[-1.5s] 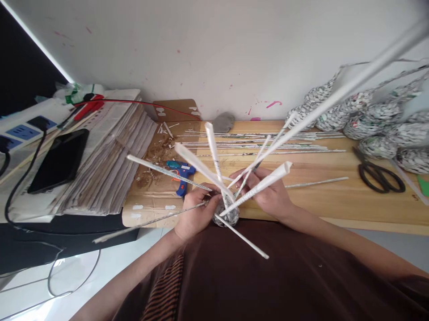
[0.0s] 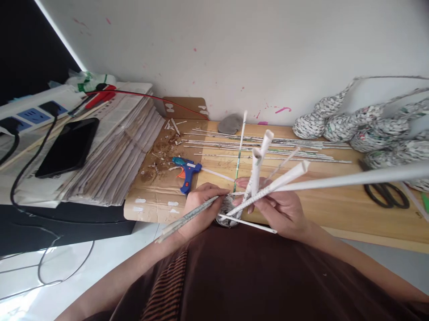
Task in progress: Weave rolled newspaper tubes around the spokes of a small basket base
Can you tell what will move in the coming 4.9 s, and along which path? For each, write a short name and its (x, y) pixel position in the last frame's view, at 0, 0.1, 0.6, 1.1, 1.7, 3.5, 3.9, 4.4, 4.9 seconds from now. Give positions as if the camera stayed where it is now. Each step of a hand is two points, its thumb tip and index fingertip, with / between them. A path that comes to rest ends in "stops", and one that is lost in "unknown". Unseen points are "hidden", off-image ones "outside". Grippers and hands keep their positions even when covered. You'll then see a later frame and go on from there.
small woven newspaper basket with long spokes: (228, 212) (228, 212) (229, 205) (231, 206) (236, 214) (228, 192) (222, 190) (229, 194) (231, 197)
left hand: (222, 195)/(229, 193) (222, 195)/(230, 194) (220, 192)/(227, 190) (221, 192)/(228, 191) (224, 216)/(230, 199) unknown
right hand: (250, 201)/(237, 197) (246, 208)/(234, 196) (239, 192)/(238, 193) (240, 193)/(235, 193) (243, 197)/(235, 200) (245, 193)/(235, 185) (245, 192)/(235, 180) (238, 184)/(228, 183) (227, 187)/(230, 186)

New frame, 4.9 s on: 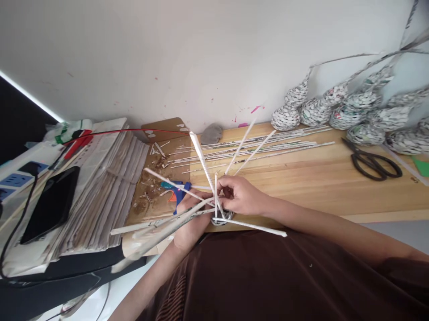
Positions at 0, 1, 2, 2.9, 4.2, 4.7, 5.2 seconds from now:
small woven newspaper basket with long spokes: (222, 211) (222, 211) (223, 211) (224, 213) (223, 217) (222, 213) (215, 220)
left hand: (212, 200)/(214, 202) (212, 201)/(214, 204) (215, 202)/(220, 195) (216, 202)/(219, 201) (220, 203)/(223, 201) (218, 204)/(220, 204) (214, 206)/(217, 207)
right hand: (215, 203)/(218, 200) (228, 178)/(228, 178) (228, 196)/(231, 199) (227, 203)/(229, 202) (226, 199)/(229, 197) (222, 221)/(221, 212) outside/(246, 288)

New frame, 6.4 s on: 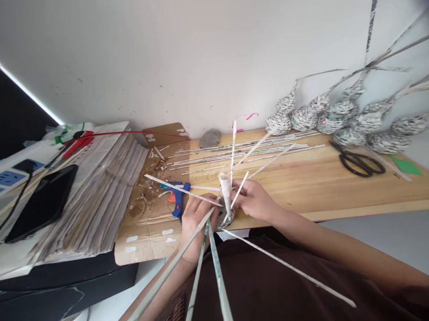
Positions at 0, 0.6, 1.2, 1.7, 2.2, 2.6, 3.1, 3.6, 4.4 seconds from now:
left hand: (215, 205)/(220, 203) (217, 202)/(222, 198) (215, 203)/(222, 198) (213, 220)/(218, 201) (213, 212)/(219, 205) (217, 205)/(219, 201) (210, 206)/(214, 202) (211, 208)/(214, 204) (209, 204)/(213, 202)
right hand: (225, 195)/(223, 193) (230, 197)/(229, 193) (232, 200)/(231, 203) (232, 202)/(234, 205) (232, 204)/(233, 207) (230, 206)/(227, 208) (226, 202)/(221, 198) (226, 201)/(223, 201) (226, 208)/(220, 200)

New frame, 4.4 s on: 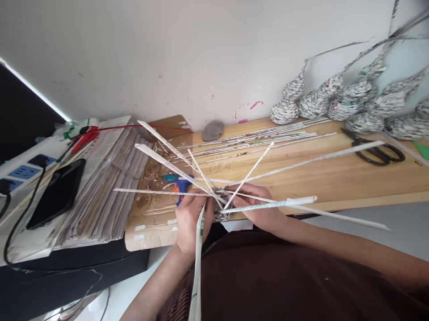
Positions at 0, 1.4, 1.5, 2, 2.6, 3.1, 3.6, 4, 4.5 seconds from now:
small woven newspaper basket with long spokes: (223, 205) (224, 207) (224, 208) (225, 206) (215, 202) (217, 205) (221, 204) (223, 206) (225, 206)
left hand: (211, 195)/(216, 193) (217, 196)/(218, 195) (217, 196)/(218, 196) (220, 194)/(221, 190) (203, 189)/(208, 189) (209, 191)/(211, 188) (208, 191)/(211, 190) (210, 193)/(215, 193) (214, 193)/(219, 193)
right hand: (229, 198)/(223, 191) (229, 195)/(228, 195) (228, 194)/(227, 194) (230, 193)/(226, 191) (229, 184)/(227, 189) (218, 194)/(216, 195) (227, 171)/(232, 172) (228, 179)/(228, 172) (227, 188)/(224, 187)

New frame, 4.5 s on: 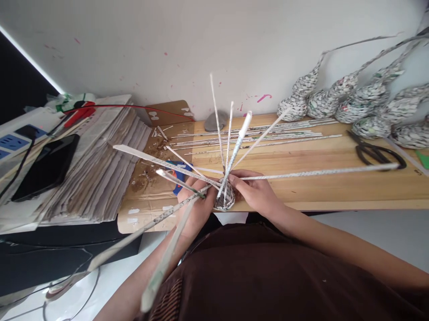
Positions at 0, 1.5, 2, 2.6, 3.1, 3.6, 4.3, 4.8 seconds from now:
small woven newspaper basket with long spokes: (224, 197) (219, 191) (219, 192) (221, 192) (220, 194) (220, 194) (218, 195) (216, 201)
left hand: (213, 183)/(219, 184) (210, 194)/(215, 178) (209, 183)/(215, 189) (211, 181)/(214, 183) (212, 180)/(214, 185) (213, 180)/(219, 182) (211, 180)/(214, 183) (212, 185)/(217, 187)
right hand: (228, 179)/(224, 178) (224, 181)/(226, 181) (223, 181)/(224, 183) (222, 182)/(223, 180) (225, 181)/(226, 180) (228, 178)/(226, 180) (224, 185)/(219, 182) (224, 188)/(219, 191)

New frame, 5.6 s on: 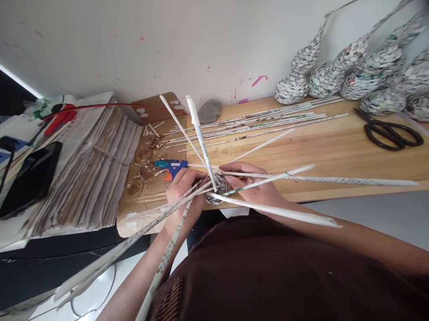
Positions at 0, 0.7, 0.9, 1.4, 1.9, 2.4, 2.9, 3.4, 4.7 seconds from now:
small woven newspaper basket with long spokes: (217, 189) (218, 191) (220, 193) (222, 195) (223, 195) (226, 196) (226, 197) (226, 197) (231, 199)
left hand: (207, 177)/(206, 177) (211, 179)/(212, 176) (212, 178)/(214, 176) (212, 179)/(215, 179) (213, 179)/(214, 181) (215, 182)/(218, 180) (217, 184)/(221, 184) (220, 185)/(224, 184) (222, 184)/(223, 183)
right hand: (225, 179)/(221, 172) (224, 170)/(225, 185) (220, 182)/(215, 181) (218, 179)/(220, 175) (241, 152)/(248, 167) (240, 163)/(244, 156) (232, 189)/(230, 182) (227, 186)/(229, 183) (232, 185)/(229, 183)

